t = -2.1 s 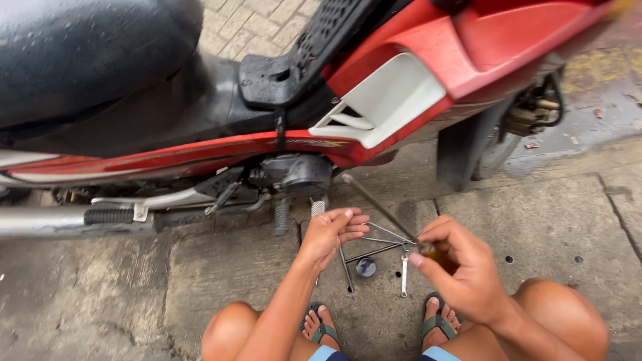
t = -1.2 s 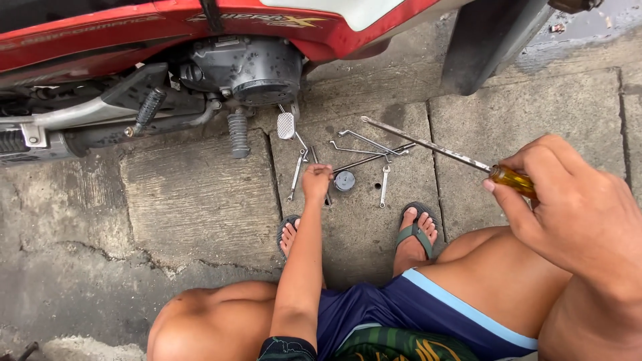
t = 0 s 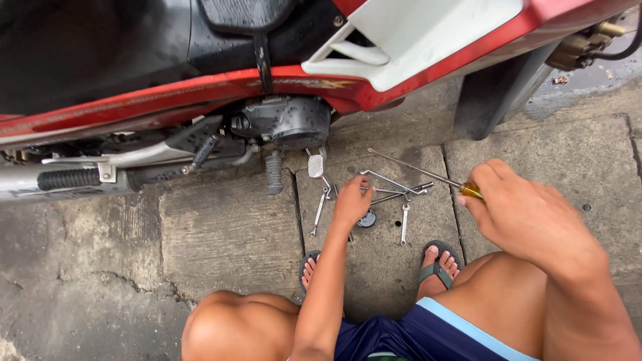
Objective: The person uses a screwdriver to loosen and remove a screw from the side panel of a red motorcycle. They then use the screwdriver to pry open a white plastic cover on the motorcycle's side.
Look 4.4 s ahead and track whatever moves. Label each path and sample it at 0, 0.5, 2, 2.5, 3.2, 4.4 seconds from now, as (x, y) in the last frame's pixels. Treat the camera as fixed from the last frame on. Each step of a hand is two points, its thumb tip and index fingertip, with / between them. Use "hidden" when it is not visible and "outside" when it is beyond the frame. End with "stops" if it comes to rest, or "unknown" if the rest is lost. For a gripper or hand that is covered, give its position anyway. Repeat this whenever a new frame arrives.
yellow-handled screwdriver: (436, 178) (425, 132) (430, 164) (430, 163) (423, 158) (408, 162)
small metal screw: (338, 20) (338, 20) (338, 20) (430, 58) (431, 57) (448, 57)
left hand: (373, 188)/(369, 180) (333, 135)/(348, 125) (414, 123)/(421, 113) (419, 125)/(430, 118) (430, 135)/(435, 139) (416, 130)/(407, 162)
right hand: (466, 200)/(485, 197) (440, 167)/(440, 162) (433, 183)/(418, 169) (433, 182)/(419, 169) (420, 197)/(424, 154) (401, 231)/(384, 200)

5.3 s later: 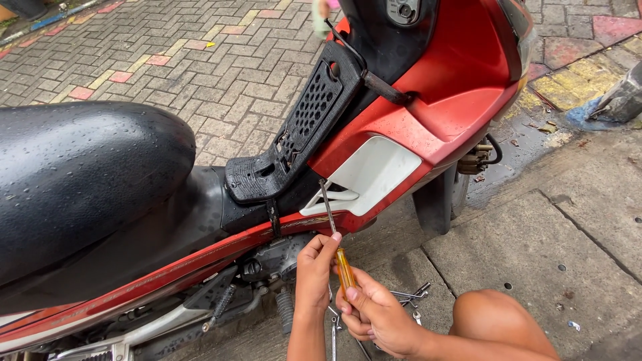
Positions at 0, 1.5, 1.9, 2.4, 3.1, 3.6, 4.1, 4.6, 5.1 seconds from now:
yellow-handled screwdriver: (338, 245) (339, 244) (339, 241) (340, 244) (350, 246) (349, 247) (351, 241) (347, 243) (343, 246)
left hand: (339, 236)/(334, 254) (341, 244)/(349, 252) (336, 245)/(354, 246) (350, 258)/(349, 277) (354, 254)/(368, 269) (352, 254)/(371, 260) (351, 246)/(371, 247) (325, 224)/(328, 216) (323, 211)/(314, 192)
right hand: (347, 289)/(331, 275) (348, 279)/(341, 291) (351, 284)/(329, 292) (351, 303)/(350, 303) (366, 298)/(375, 310) (370, 286)/(360, 303) (375, 280)/(354, 297) (355, 280)/(358, 288) (362, 280)/(351, 290)

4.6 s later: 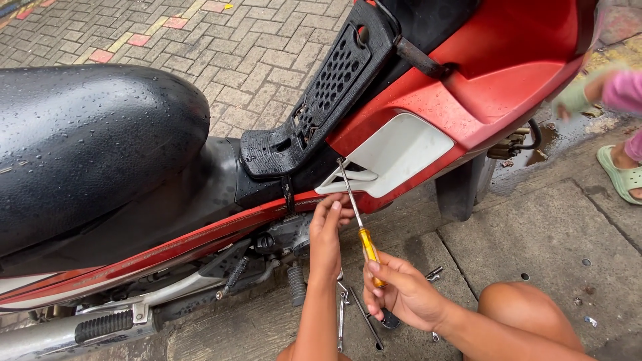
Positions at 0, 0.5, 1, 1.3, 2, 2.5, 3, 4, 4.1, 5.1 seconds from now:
yellow-handled screwdriver: (361, 226) (357, 228) (357, 227) (360, 225) (356, 219) (357, 214) (360, 216) (364, 208) (364, 208) (372, 212)
small metal screw: (339, 160) (333, 162) (333, 159) (334, 160) hidden hidden (335, 154) (339, 143) (338, 143) hidden
left hand: (338, 204)/(342, 196) (337, 190)/(328, 169) (336, 184)/(328, 163) (336, 182)/(331, 163) (332, 155)/(328, 162) (336, 149)/(334, 160) (332, 157)/(332, 158) (332, 142)/(338, 149) (333, 142)/(339, 150) (332, 141)/(331, 146)
right hand: (367, 265)/(369, 272) (375, 265)/(362, 274) (377, 263)/(348, 260) (374, 267)/(361, 260) (365, 253)/(369, 260) (367, 257)/(357, 257) (378, 252)/(358, 248) (367, 238)/(373, 241) (373, 235)/(362, 236) (378, 234)/(370, 233)

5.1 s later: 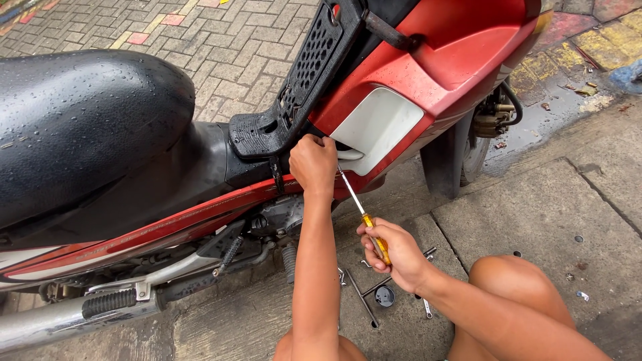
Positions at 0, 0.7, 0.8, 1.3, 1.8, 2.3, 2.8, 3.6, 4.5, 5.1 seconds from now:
yellow-handled screwdriver: (362, 211) (366, 200) (360, 196) (370, 190) (375, 192) (384, 188) (385, 189) (386, 192) stops
left hand: (323, 142)/(322, 147) (309, 148)/(311, 150) (308, 145)/(311, 149) (319, 143)/(316, 146) (319, 144)/(317, 144) (320, 142)/(318, 145) (323, 141)/(323, 143) stops
right hand: (369, 231)/(361, 230) (375, 222)/(366, 220) (371, 219)/(362, 217) (379, 214)/(368, 213) (385, 215)/(373, 214) (393, 212)/(381, 210) (394, 213)/(383, 211) (395, 216)/(384, 214) stops

